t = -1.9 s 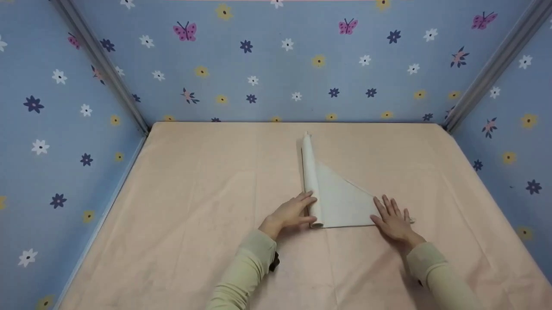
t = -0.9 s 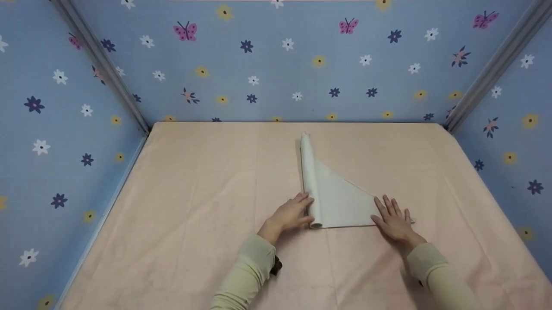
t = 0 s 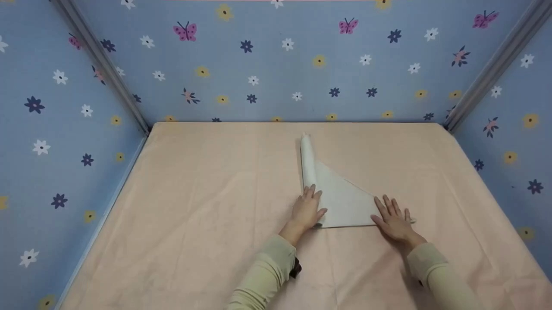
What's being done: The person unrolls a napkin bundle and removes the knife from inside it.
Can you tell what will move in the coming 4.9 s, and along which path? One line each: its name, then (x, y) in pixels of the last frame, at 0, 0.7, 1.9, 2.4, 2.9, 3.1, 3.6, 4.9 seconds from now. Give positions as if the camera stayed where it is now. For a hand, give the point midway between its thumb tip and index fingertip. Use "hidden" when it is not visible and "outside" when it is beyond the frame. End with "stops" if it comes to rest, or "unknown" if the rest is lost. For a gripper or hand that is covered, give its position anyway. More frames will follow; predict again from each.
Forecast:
left hand: (317, 196) (321, 192) (316, 196) (313, 197) (310, 196) (309, 196) (306, 195) (298, 194)

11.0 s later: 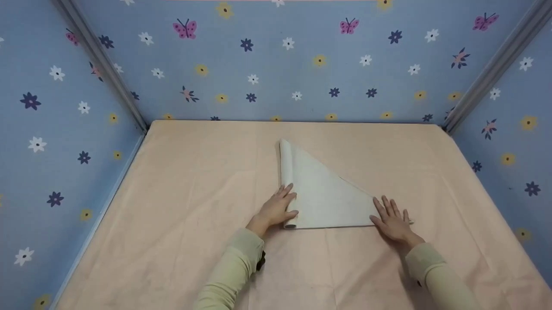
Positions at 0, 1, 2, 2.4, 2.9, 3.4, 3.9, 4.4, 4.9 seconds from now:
left hand: (291, 199) (286, 197) (277, 198) (277, 197) (280, 196) (287, 197) (288, 197) (285, 197) (282, 197)

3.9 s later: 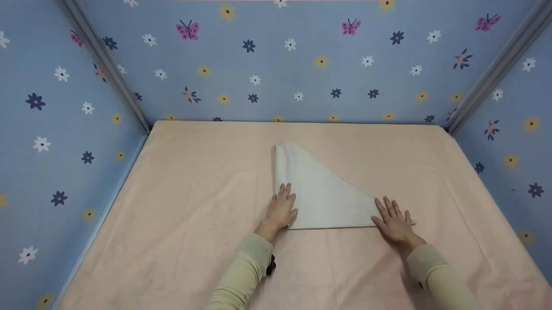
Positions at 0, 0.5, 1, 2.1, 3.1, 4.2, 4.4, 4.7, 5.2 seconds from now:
left hand: (290, 197) (287, 197) (284, 198) (278, 198) (272, 198) (267, 197) (266, 197) unknown

